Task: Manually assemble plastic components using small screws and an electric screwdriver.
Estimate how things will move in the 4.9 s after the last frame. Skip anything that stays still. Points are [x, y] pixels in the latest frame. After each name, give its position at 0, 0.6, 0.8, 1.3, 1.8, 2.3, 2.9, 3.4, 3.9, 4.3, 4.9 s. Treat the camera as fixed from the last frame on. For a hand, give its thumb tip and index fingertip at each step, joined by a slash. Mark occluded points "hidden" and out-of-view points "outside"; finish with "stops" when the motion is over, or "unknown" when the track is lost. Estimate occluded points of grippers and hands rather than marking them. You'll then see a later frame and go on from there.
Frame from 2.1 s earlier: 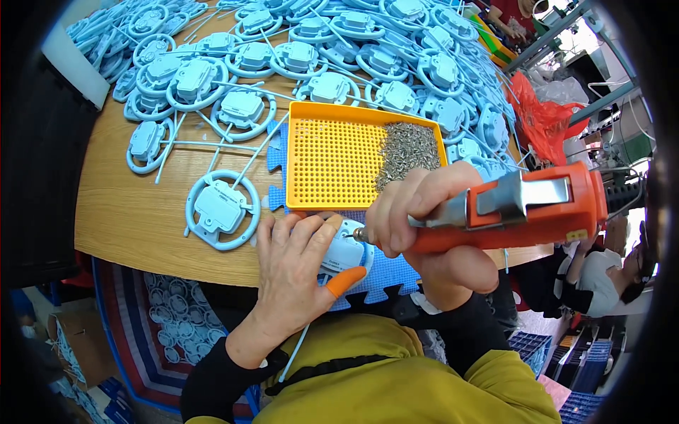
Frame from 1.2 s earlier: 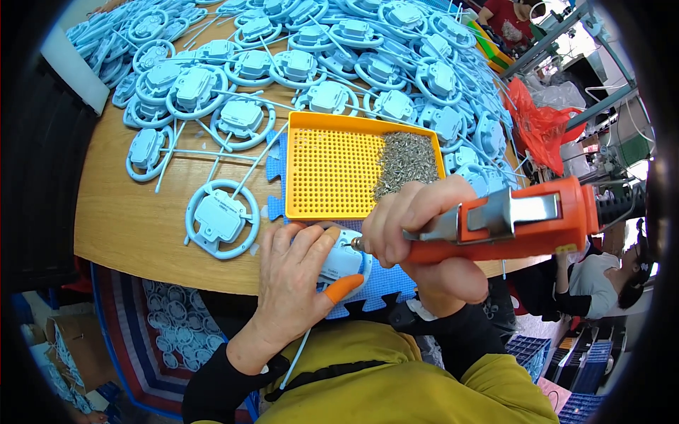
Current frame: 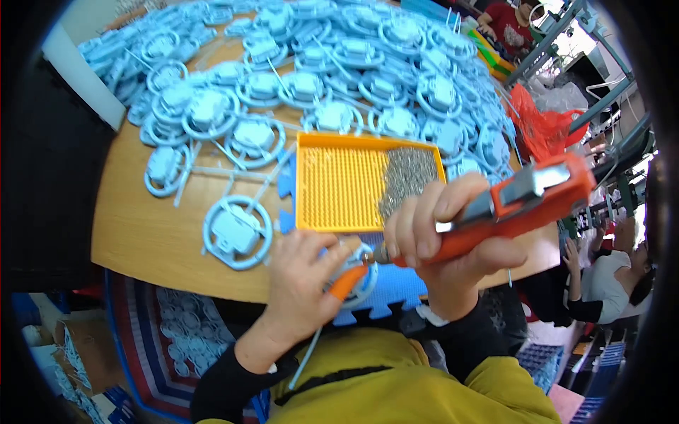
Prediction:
orange electric screwdriver: [493, 214] [528, 234] [536, 237] [530, 264] [528, 255] [532, 251] [477, 234] [469, 235] [474, 258] [519, 196] [467, 118]
light blue plastic wheel with rod: [348, 273] [343, 282] [345, 283] [349, 289] [353, 284] [348, 283] [345, 280] [345, 276] [347, 277] [305, 303] hidden
light blue plastic wheel with rod: [237, 231] [237, 231] [237, 231] [237, 231] [237, 231] [237, 231] [237, 231] [237, 231] [237, 231] [237, 231] [243, 250]
left hand: [356, 275]/[351, 248] [351, 291]/[354, 272] [352, 292]/[361, 272] [359, 288]/[362, 274] [359, 288]/[365, 277] [350, 297]/[351, 262] [357, 292]/[337, 230] [356, 289]/[337, 224] [359, 292]/[344, 227] [318, 322]/[282, 282] [243, 271]/[248, 217]
right hand: [537, 263]/[445, 214] [544, 286]/[464, 241] [550, 289]/[473, 248] [522, 317]/[464, 271] [519, 304]/[459, 262] [507, 311]/[440, 254] [402, 270]/[401, 237] [416, 282]/[393, 224] [363, 288]/[380, 268] [501, 220]/[446, 190] [438, 110]/[433, 110]

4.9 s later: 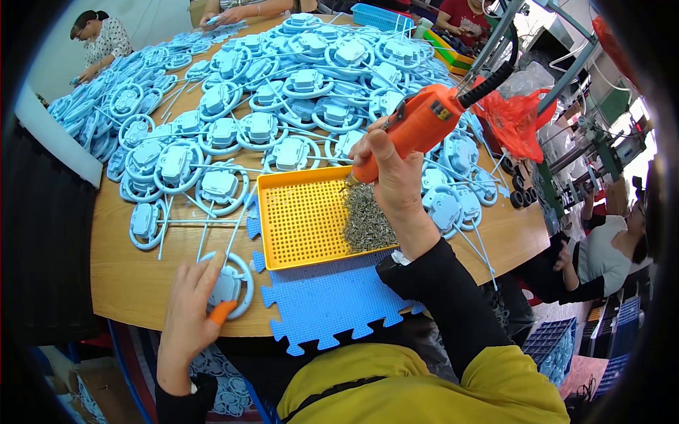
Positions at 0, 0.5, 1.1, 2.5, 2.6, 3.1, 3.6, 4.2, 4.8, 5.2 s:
orange electric screwdriver: [412, 129] [400, 131] [441, 243] [401, 120] [395, 118] [383, 116] [423, 180] [362, 253] [389, 116] [371, 110]
light blue plastic wheel with rod: [223, 286] [302, 306] [316, 297] hidden hidden hidden hidden hidden hidden hidden
light blue plastic wheel with rod: [177, 165] [177, 165] [177, 165] [181, 155] [173, 160] [279, 297] [308, 297] [302, 304] hidden hidden
left hand: [226, 304]/[221, 256] [330, 323]/[302, 286] [349, 310]/[309, 259] [190, 161]/[166, 126] [180, 164]/[158, 129] [286, 331]/[292, 294] [318, 308]/[287, 256] [318, 311]/[286, 254] [215, 292]/[180, 237] [228, 191]/[205, 145]
right hand: [378, 129]/[378, 127] [360, 132]/[368, 130] [455, 283]/[382, 231] [364, 125]/[363, 120] [359, 123]/[359, 118] [346, 121]/[349, 118] [420, 188]/[379, 164] [296, 315]/[300, 257] [350, 118]/[351, 122] [335, 113]/[343, 113]

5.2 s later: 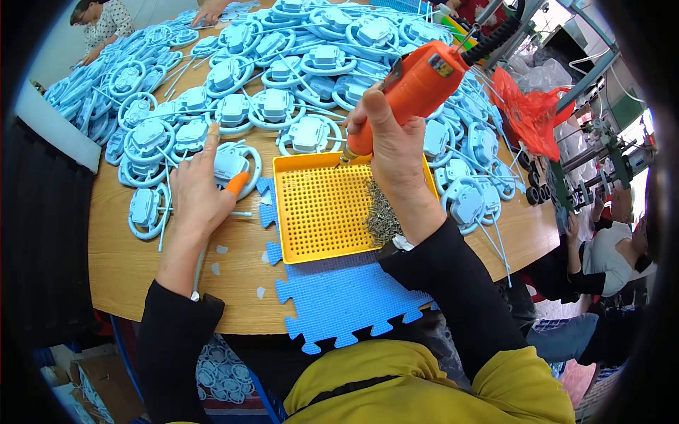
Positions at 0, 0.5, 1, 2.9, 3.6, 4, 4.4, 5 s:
orange electric screwdriver: [412, 93] [407, 93] [464, 233] [455, 133] [385, 92] [378, 94] [402, 86] [526, 206]
light blue plastic wheel with rod: [230, 167] [275, 302] [325, 300] hidden hidden hidden hidden hidden
light blue plastic wheel with rod: [149, 139] [149, 139] [149, 139] [201, 131] [316, 318] [318, 303] [324, 302] [329, 310]
left hand: [238, 176]/[213, 125] [274, 332]/[244, 274] [330, 313]/[301, 261] [223, 154]/[201, 121] [314, 349]/[307, 294] [328, 340]/[300, 282] [337, 321]/[301, 267] [331, 271]/[325, 261]
right hand: [373, 93]/[376, 94] [362, 96]/[367, 93] [440, 289]/[380, 221] [430, 171]/[403, 153] [340, 103]/[340, 97] [328, 107]/[335, 103] [344, 97]/[350, 91] [545, 252]/[425, 179]

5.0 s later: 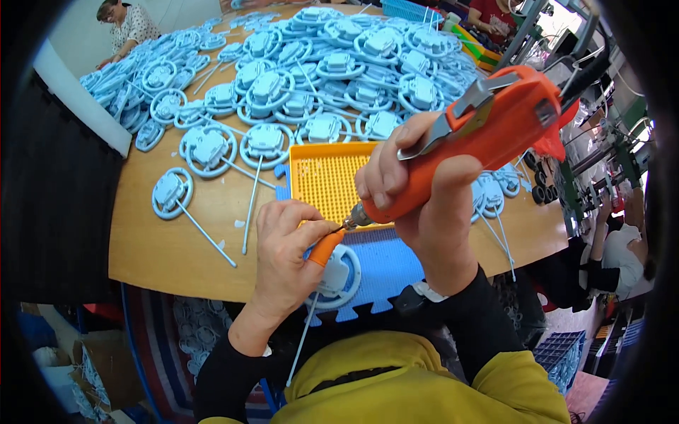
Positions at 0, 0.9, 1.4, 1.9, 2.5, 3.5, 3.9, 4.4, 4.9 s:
orange electric screwdriver: [472, 143] [374, 181] [433, 146] [400, 96] [381, 90] [434, 97] [423, 194] [409, 226] [448, 151]
light blue plastic wheel with rod: [331, 275] [326, 266] [252, 345] hidden hidden hidden hidden hidden hidden
light blue plastic wheel with rod: [266, 143] [266, 143] [266, 143] [266, 143] [255, 226] [325, 273] [327, 269] [330, 276] [252, 324]
left hand: [335, 239]/[330, 228] [355, 271]/[318, 219] [279, 345]/[234, 319] [260, 208]/[248, 167] [224, 273]/[216, 237] [340, 288]/[303, 237] [336, 284]/[300, 231] [343, 291]/[313, 247] [270, 341]/[230, 293]
right hand: [487, 169]/[397, 137] [371, 194]/[355, 179] [454, 147]/[418, 136] [367, 101]/[362, 103] [343, 98]/[346, 97] [393, 109]/[372, 105] [397, 247]/[360, 204] [355, 273]/[354, 255] [405, 198]/[377, 167]

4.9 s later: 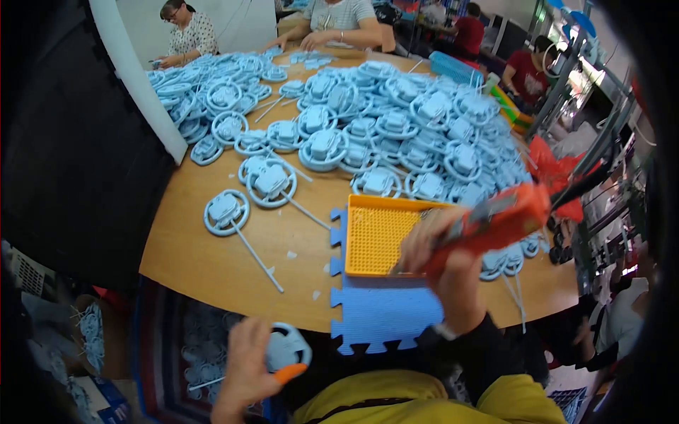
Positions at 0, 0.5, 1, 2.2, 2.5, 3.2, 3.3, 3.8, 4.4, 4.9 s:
orange electric screwdriver: [488, 228] [427, 159] [423, 158] [450, 240] [446, 244] [487, 254] [500, 244] [519, 239] [521, 223] [512, 205]
light blue plastic wheel with rod: [226, 211] [227, 218] [357, 316] [361, 310] [363, 309] [306, 336] [256, 343] hidden hidden hidden
light blue plastic wheel with rod: [253, 141] [253, 141] [253, 141] [253, 141] [253, 141] [253, 141] [253, 141] [257, 140] [243, 182] [243, 182]
light blue plastic wheel with rod: [283, 135] [283, 135] [283, 135] [283, 135] [283, 135] [283, 135] [283, 135] [286, 135] [276, 174] [276, 174]
left hand: [299, 369]/[271, 321] [242, 233]/[217, 188] [367, 352]/[375, 308] [378, 320]/[339, 267] [383, 319]/[346, 269] [317, 345]/[282, 310] [272, 349]/[233, 311] [301, 143]/[284, 122] [225, 154]/[231, 128] [240, 94]/[255, 78]
right hand: [456, 262]/[432, 233] [399, 161]/[398, 159] [398, 159]/[396, 160] [425, 273]/[398, 243] [374, 274]/[384, 250] [461, 292]/[431, 264] [486, 280]/[448, 250] [513, 269]/[477, 244] [520, 265]/[482, 225] [503, 242]/[475, 212]

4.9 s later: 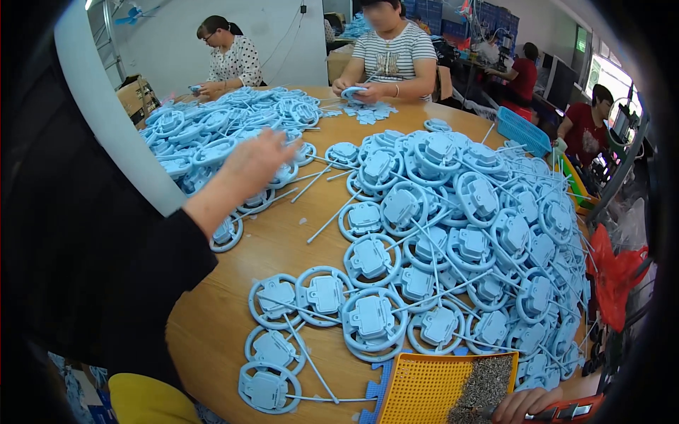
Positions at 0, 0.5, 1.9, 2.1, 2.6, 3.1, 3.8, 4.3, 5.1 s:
orange electric screwdriver: [568, 411] [575, 401] [563, 411] [563, 410] [564, 415] [510, 368] [476, 348] outside outside
light blue plastic wheel with rod: [343, 155] [337, 154] [326, 195] [324, 204] [275, 163] outside outside outside outside
left hand: [276, 163]/[298, 142] [338, 179]/[345, 149] [341, 182]/[325, 176] [339, 194]/[335, 185] [270, 160]/[282, 104] outside outside outside outside
right hand: outside/[534, 407] outside/[535, 404] outside/[525, 408] outside/[528, 406] outside/[526, 407] [470, 387]/[477, 359] [435, 370]/[445, 353] outside unknown

